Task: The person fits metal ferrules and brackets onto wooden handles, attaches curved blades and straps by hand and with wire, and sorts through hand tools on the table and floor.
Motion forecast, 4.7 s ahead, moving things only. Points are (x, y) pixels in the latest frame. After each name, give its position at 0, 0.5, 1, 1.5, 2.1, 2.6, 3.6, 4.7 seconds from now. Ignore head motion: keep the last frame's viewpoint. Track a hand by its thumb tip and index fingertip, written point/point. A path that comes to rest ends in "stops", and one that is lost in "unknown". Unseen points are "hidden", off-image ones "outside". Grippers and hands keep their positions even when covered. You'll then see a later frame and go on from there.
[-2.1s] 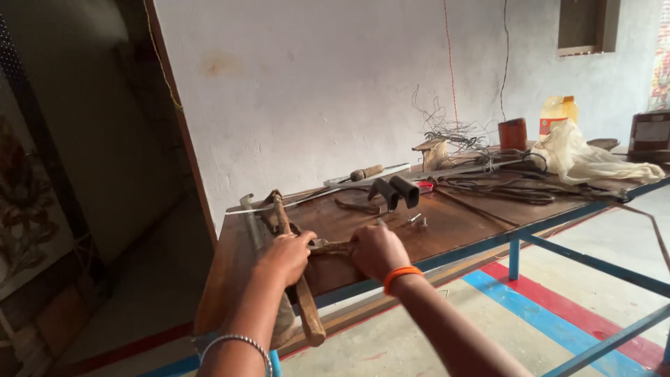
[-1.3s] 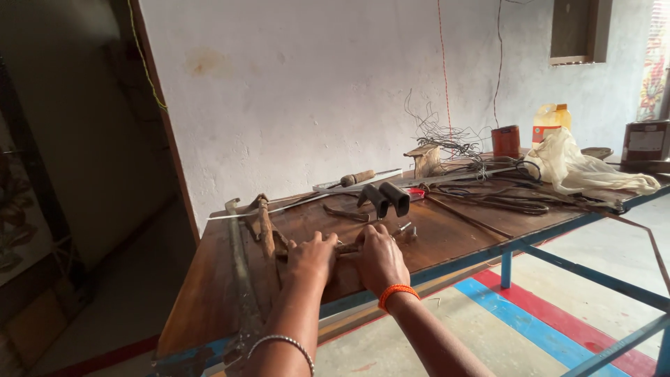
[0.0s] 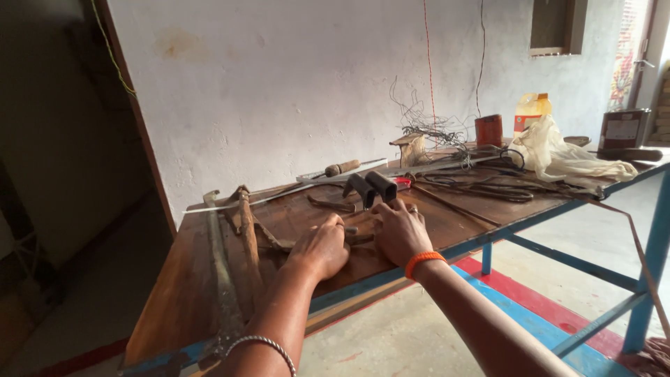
short grey metal tube: (351, 230) (357, 228) (357, 228) (426, 218) hidden hidden outside outside
small metal bolt: hidden hidden (380, 217) (439, 238) outside outside outside outside
left hand: (335, 242)/(341, 234) (338, 235)/(348, 227) (351, 224)/(353, 222) (429, 215)/(421, 202) outside outside outside outside
right hand: (377, 224)/(375, 212) (383, 227)/(382, 229) (390, 222)/(386, 215) (445, 225)/(439, 215) outside outside outside outside

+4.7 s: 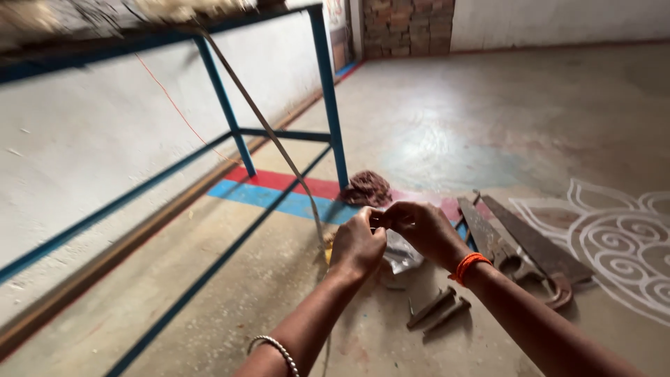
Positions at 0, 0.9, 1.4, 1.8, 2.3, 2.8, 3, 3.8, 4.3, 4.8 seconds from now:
rusty pointed blade with tang: outside outside outside outside outside outside outside outside outside (244, 273)
left hand: (381, 226)/(381, 217) outside outside outside outside outside outside outside outside (235, 268)/(228, 265)
right hand: (388, 223)/(384, 220) outside outside outside outside outside outside outside outside (269, 263)/(279, 258)

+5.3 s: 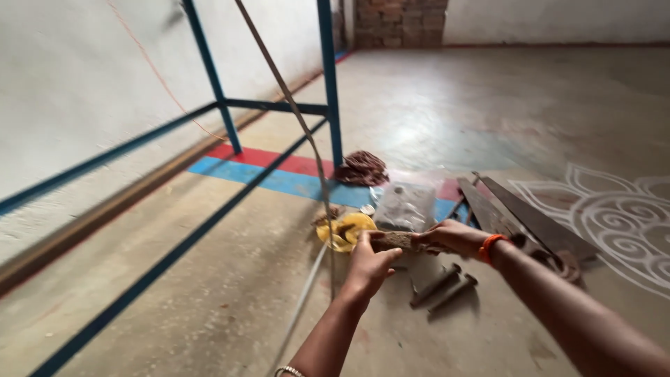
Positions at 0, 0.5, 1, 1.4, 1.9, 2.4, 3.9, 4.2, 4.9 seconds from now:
rusty pointed blade with tang: (396, 241) (414, 283) (420, 292) (416, 292) (416, 314) (416, 314) hidden hidden hidden
left hand: (399, 249)/(385, 236) (414, 292)/(406, 286) (410, 294)/(405, 288) (412, 292)/(408, 286) (414, 287)/(409, 280) (369, 244)/(370, 235) outside outside outside
right hand: (417, 237)/(425, 253) (425, 284)/(439, 296) (440, 305)/(435, 295) (438, 293)/(432, 287) (418, 289)/(417, 283) (373, 245)/(372, 243) outside outside outside

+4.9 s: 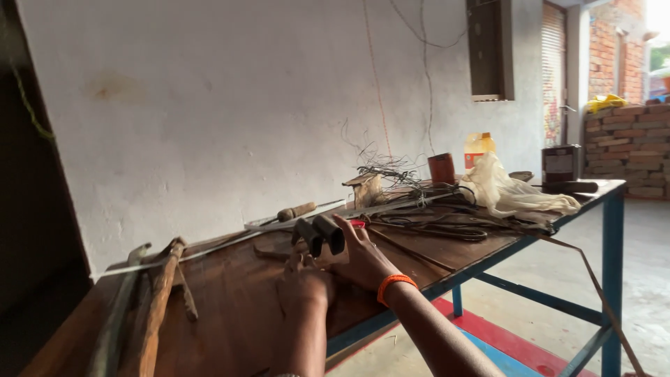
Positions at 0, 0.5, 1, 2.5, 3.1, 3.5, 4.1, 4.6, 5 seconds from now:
pair of black-handled sickles: (318, 234) (316, 236) (331, 230) (458, 327) outside outside outside outside outside
left hand: (318, 262)/(309, 253) (329, 259)/(301, 234) (335, 251)/(312, 222) (387, 263)/(378, 258) outside outside outside outside outside
right hand: (323, 269)/(337, 213) (331, 263)/(328, 225) (328, 230)/(340, 208) (472, 305)/(439, 276) outside outside outside outside outside

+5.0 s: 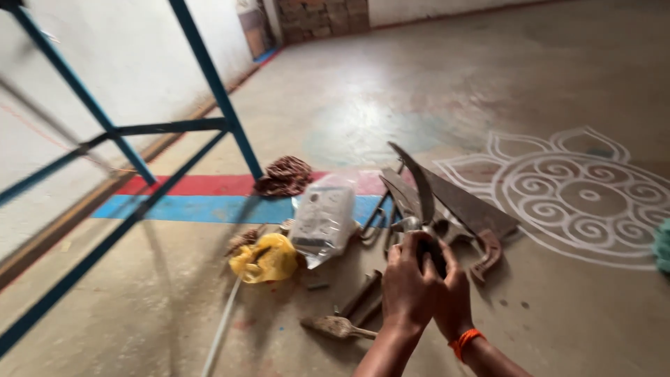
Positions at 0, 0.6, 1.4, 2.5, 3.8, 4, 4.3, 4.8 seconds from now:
pair of black-handled sickles: (421, 224) (491, 248) (470, 259) (471, 348) hidden hidden hidden hidden
left hand: (428, 254)/(423, 233) (495, 270)/(474, 247) (463, 297)/(444, 272) (280, 237)/(273, 198) unknown
right hand: (423, 257)/(425, 237) (499, 271)/(500, 261) (471, 281)/(489, 260) (289, 219)/(283, 185) unknown

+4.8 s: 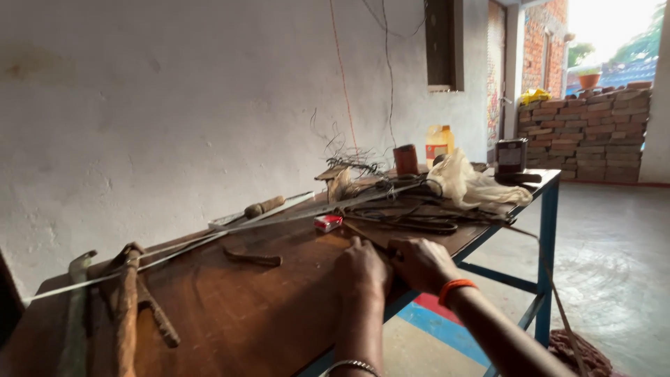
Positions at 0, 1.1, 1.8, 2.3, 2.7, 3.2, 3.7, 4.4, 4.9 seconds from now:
flat-bladed hand scraper (khurpi): (151, 306) (151, 306) (152, 310) (153, 314) (157, 304) (165, 300) (182, 291) (181, 286) (199, 291)
left hand: (369, 254)/(367, 248) (226, 281)/(235, 274) (147, 295)/(141, 289) (129, 288)/(133, 302) (133, 294)/(120, 285) (136, 303)/(117, 285) (147, 304)/(128, 287) (161, 281)/(148, 278) (196, 290)/(186, 284)
right hand: (393, 258)/(394, 254) (248, 265)/(251, 257) (151, 321)/(159, 307) (147, 330)/(151, 321) (166, 313)/(163, 310) (179, 309)/(180, 305) (195, 299)/(205, 304) (193, 294)/(187, 308) (201, 299)/(205, 313)

